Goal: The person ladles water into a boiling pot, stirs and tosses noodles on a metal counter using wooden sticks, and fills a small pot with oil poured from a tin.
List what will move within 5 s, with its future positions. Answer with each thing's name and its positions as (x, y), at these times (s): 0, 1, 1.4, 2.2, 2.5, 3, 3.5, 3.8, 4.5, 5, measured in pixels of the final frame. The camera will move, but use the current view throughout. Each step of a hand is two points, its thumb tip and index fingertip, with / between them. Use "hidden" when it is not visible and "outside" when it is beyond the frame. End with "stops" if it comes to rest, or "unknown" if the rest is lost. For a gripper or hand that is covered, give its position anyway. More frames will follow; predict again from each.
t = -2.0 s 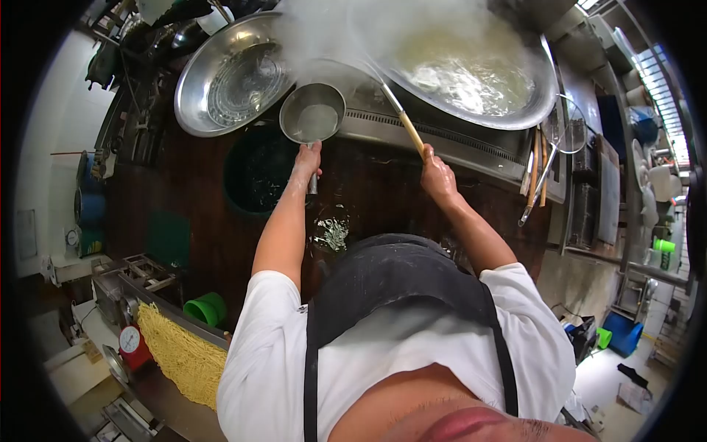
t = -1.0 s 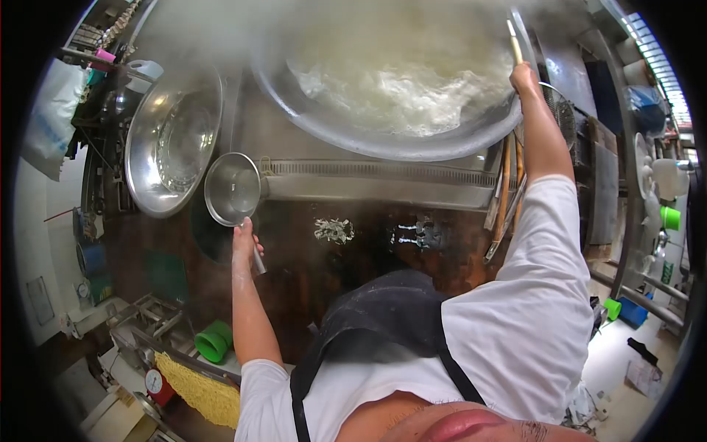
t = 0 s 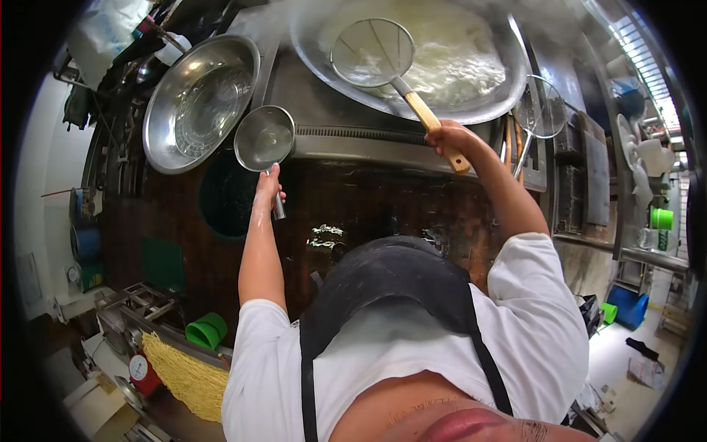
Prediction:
steel ladle pot with handle: (265, 139) (264, 141) (267, 137) (263, 141) (250, 153) (226, 167) (243, 150) (246, 157) (301, 84) (356, 48)
wire strainer with wooden handle: (373, 53) (329, 26) (508, 31) (396, 72) (337, 68) (297, 83) (337, 47) (321, 52) (452, 22) (549, 105)
left hand: (277, 164)/(276, 173) (276, 167)/(277, 174) (278, 161)/(276, 176) (277, 168)/(279, 175) (269, 187)/(265, 187) (248, 206)/(245, 199) (265, 197)/(264, 186) (267, 202)/(265, 193) (310, 130)/(303, 126) (357, 81)/(350, 82)
right hand: (426, 137)/(431, 136) (414, 139)/(421, 122) (521, 75)/(521, 75) (424, 151)/(425, 155) (377, 197)/(383, 194) (375, 193)/(377, 181) (388, 123)/(389, 125) (382, 175)/(389, 159) (472, 177)/(471, 163) (516, 178)/(533, 174)

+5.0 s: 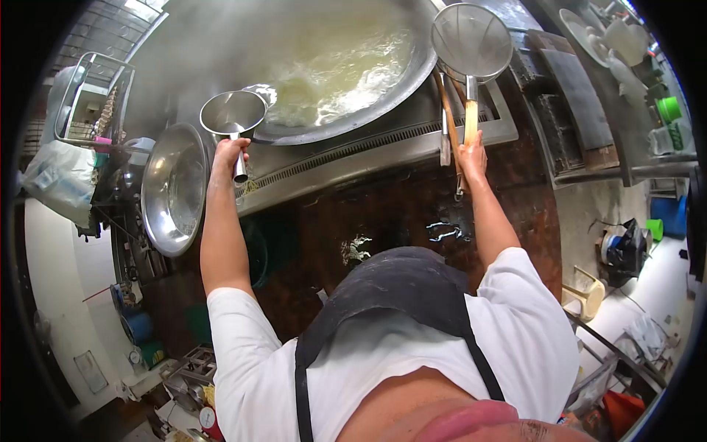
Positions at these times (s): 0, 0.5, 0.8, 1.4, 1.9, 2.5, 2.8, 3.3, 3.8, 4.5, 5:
steel ladle pot with handle: (233, 115) (246, 102) (243, 75) (197, 279) (246, 252) (240, 246) (218, 257) (185, 237) (182, 119) (152, 103) (211, 279)
left hand: (249, 140)/(243, 144) (260, 129)/(257, 133) (242, 106)/(240, 105) (216, 283)/(220, 289) (254, 259)/(253, 261) (245, 267)/(245, 263) (230, 279)/(229, 276) (203, 265)/(201, 261) (191, 149)/(190, 149) (169, 115)/(161, 116) (225, 287)/(227, 290)
right hand: (463, 143)/(483, 128) (475, 149)/(480, 136) (428, 156)/(434, 139) (274, 231)/(264, 213) (259, 223)/(243, 206) (260, 224)/(244, 205) (259, 226)/(244, 205) (305, 225)/(300, 210) (374, 223)/(372, 207) (329, 235)/(324, 218) (243, 225)/(228, 218)

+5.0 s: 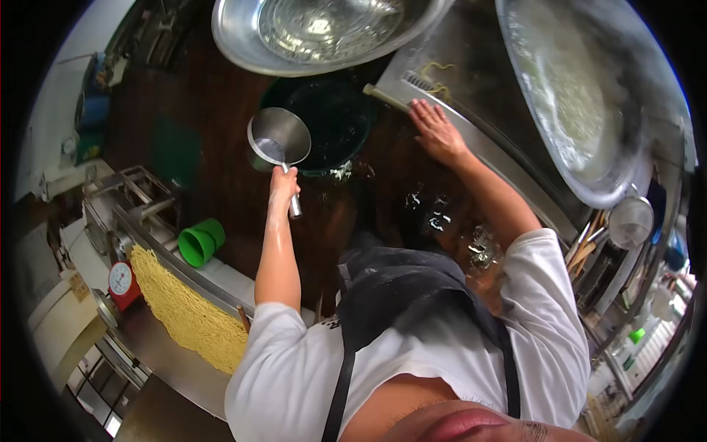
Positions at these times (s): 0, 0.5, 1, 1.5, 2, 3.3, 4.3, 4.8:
steel ladle pot with handle: (278, 139) (308, 127) (326, 129) (330, 125) (558, 107) (294, 109) (317, 117) (324, 120)
left hand: (294, 167)/(292, 171) (312, 131)/(305, 133) (319, 137)/(318, 134) (327, 176)/(321, 170) (518, 163)/(505, 146) (323, 156)/(309, 150) (326, 139)/(325, 135) (309, 159)/(308, 153)
right hand: (420, 136)/(412, 109) (424, 124)/(409, 108) (424, 126)/(410, 108) (431, 131)/(414, 107) (528, 246)/(531, 228) (433, 162)/(435, 130) (422, 125)/(408, 107) (426, 125)/(408, 102)

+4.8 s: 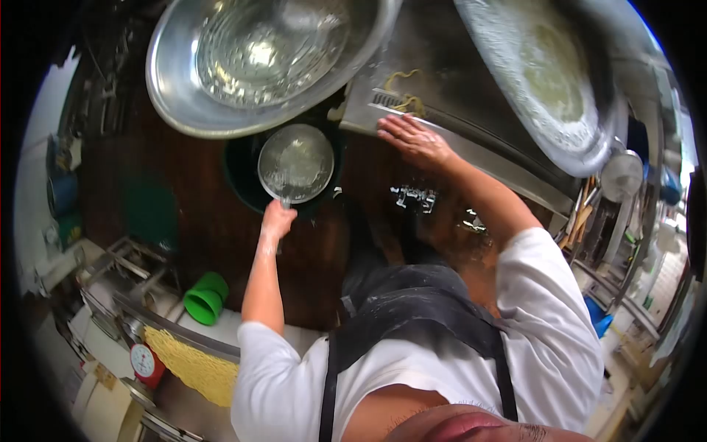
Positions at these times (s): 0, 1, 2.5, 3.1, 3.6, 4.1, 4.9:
steel ladle pot with handle: (296, 165) (592, 24) (272, 163) (302, 162) (266, 190) (315, 88) (375, 2)
left hand: (293, 210)/(290, 203) (569, 54)/(556, 42) (284, 179)/(276, 178) (290, 182)/(289, 176) (273, 246)/(266, 243) (330, 176)/(314, 168) (363, 53)/(337, 40)
right hand: (405, 149)/(382, 130) (528, 261)/(531, 245) (393, 145)/(374, 131) (395, 147)/(372, 131) (397, 148)/(374, 130) (409, 84)/(410, 68) (393, 37)/(390, 32)

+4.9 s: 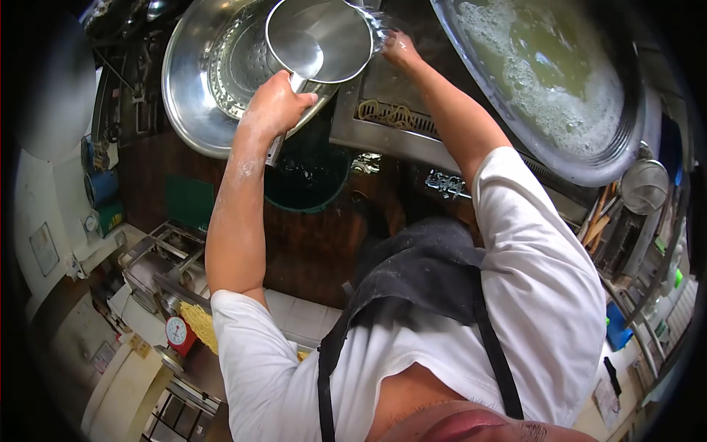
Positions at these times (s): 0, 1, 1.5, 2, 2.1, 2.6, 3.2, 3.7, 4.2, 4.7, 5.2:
steel ladle pot with handle: (319, 39) (338, 51) (270, 92) (210, 240) (215, 257) (233, 280) (225, 282) (201, 234) (675, 311) (664, 300) hidden
small bunch of stray noodle strands: (384, 113) (384, 113) (378, 117) (356, 118) (358, 115) (307, 190) (123, 176) hidden hidden hidden hidden
left hand: (311, 96)/(293, 83) (327, 86)/(322, 77) (293, 153)/(274, 144) (250, 259)/(246, 263) (249, 266)/(248, 270) (252, 283)/(253, 286) (242, 287)/(247, 289) (258, 247)/(261, 227) (499, 261)/(497, 212) (313, 262)/(302, 254) (315, 288)/(302, 277)
right hand: (380, 45)/(377, 39) (380, 76)/(382, 74) (386, 117)/(401, 115) (341, 111)/(357, 112) (348, 111)/(362, 113) (290, 178)/(303, 188) (134, 184)/(129, 170) (302, 278)/(288, 249) (649, 304)/(650, 304) (660, 316)/(657, 310) (598, 223)/(595, 202)

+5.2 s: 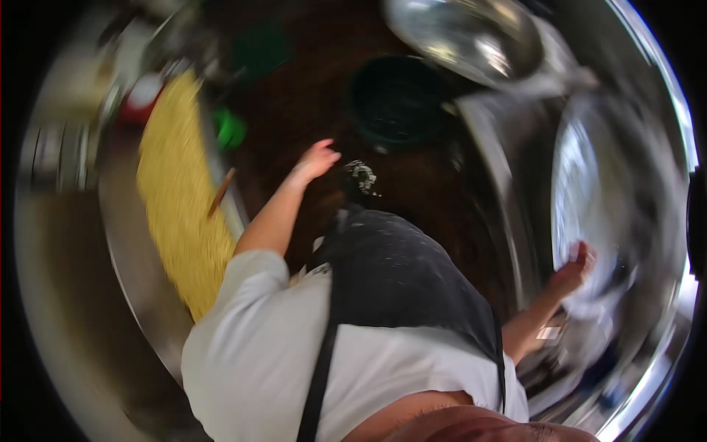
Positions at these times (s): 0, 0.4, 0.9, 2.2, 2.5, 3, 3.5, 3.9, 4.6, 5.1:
long wooden stick: (222, 191) (222, 191) (200, 199) (137, 137) (144, 133) (132, 101) (134, 112) (140, 77) (119, 100) (152, 92)
long wooden stick: hidden (220, 271) (214, 263) (147, 169) (147, 161) (144, 157) (131, 126) (151, 141) (118, 119) (159, 122)
large pile of yellow noodles: (182, 193) (182, 193) (182, 193) (158, 178) (157, 175) (148, 163) (146, 152) (149, 154) (132, 139) (153, 151)
left hand: (339, 155)/(332, 142) (218, 218)/(216, 222) (231, 259)/(235, 264) (166, 165)/(168, 174) (167, 155)/(168, 163) (164, 157)/(163, 167) (146, 121)/(147, 127) (172, 141)/(169, 152) (134, 116)/(133, 123) (177, 120)/(175, 129)
right hand: (588, 259)/(589, 248) (258, 140)/(253, 131) (213, 193)/(211, 188) (148, 124)/(148, 126) (163, 116)/(160, 119) (151, 72)/(147, 80) (147, 105)/(147, 108) (160, 48)/(156, 59) (134, 92)/(132, 95) (166, 84)/(167, 87)

